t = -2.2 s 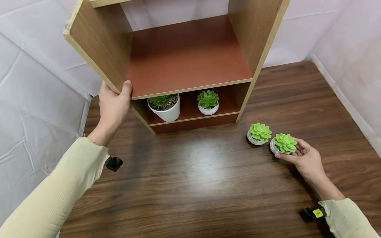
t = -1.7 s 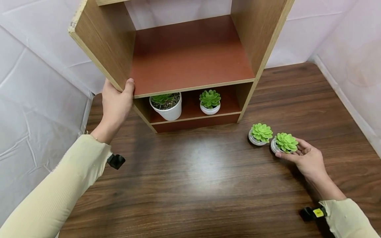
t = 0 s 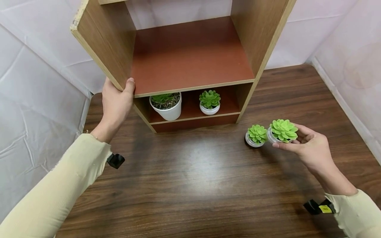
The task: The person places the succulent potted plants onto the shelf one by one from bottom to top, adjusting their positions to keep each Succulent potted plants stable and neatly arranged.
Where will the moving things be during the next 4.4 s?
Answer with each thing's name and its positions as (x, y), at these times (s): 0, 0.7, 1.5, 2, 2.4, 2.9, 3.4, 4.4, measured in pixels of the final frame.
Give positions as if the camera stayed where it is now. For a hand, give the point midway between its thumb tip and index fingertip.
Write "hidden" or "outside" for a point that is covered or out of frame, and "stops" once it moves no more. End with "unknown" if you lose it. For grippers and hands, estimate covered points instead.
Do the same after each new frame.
light green succulent in white ribbed pot: (282, 133) (275, 123) (260, 115) (244, 112) (240, 106) (226, 100) (218, 93) (198, 78)
right hand: (277, 133) (271, 125) (256, 118) (241, 116) (237, 112) (222, 105) (212, 97) (196, 82)

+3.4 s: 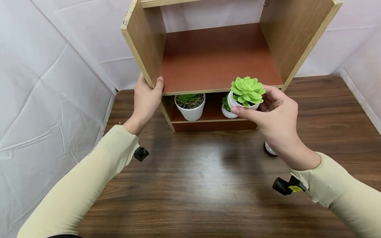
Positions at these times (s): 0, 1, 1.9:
light green succulent in white ribbed pot: (246, 95) (227, 80) (207, 71)
right hand: (240, 99) (224, 84) (202, 75)

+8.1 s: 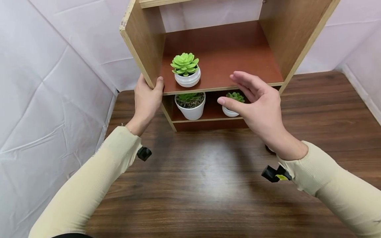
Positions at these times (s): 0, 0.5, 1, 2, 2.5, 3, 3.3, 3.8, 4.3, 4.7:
right hand: (226, 88) (242, 93) (251, 98) (270, 106) (278, 112) (283, 119) (284, 123) (283, 130) (281, 135) (279, 136)

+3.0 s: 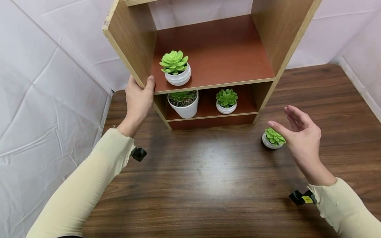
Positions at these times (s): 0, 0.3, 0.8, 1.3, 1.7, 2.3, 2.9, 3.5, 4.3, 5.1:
right hand: (277, 115) (278, 119) (278, 126) (276, 131) (275, 132) (272, 134) (271, 135) (271, 136) (269, 136) (268, 135)

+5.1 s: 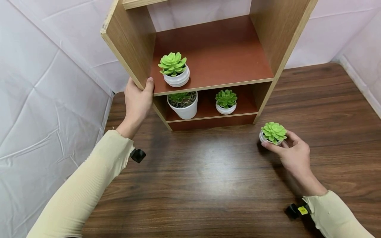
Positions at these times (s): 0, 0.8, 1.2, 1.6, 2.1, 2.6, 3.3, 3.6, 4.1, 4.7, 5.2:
light green succulent in white ribbed pot: (273, 134) (272, 131) (273, 129) (275, 126) (273, 122) (268, 118) (263, 110) (262, 107) (258, 101) (251, 92) (246, 84)
right hand: (268, 135) (267, 133) (269, 131) (270, 129) (268, 126) (264, 122) (258, 114) (257, 112) (253, 106) (246, 97) (241, 91)

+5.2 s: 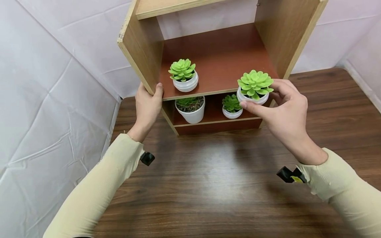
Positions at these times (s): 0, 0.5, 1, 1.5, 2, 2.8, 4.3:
light green succulent in white ribbed pot: (254, 89) (253, 81) (248, 76) (244, 71) (243, 68) (240, 65) (240, 65)
right hand: (249, 95) (248, 88) (243, 82) (240, 78) (239, 75) (238, 72) (242, 76)

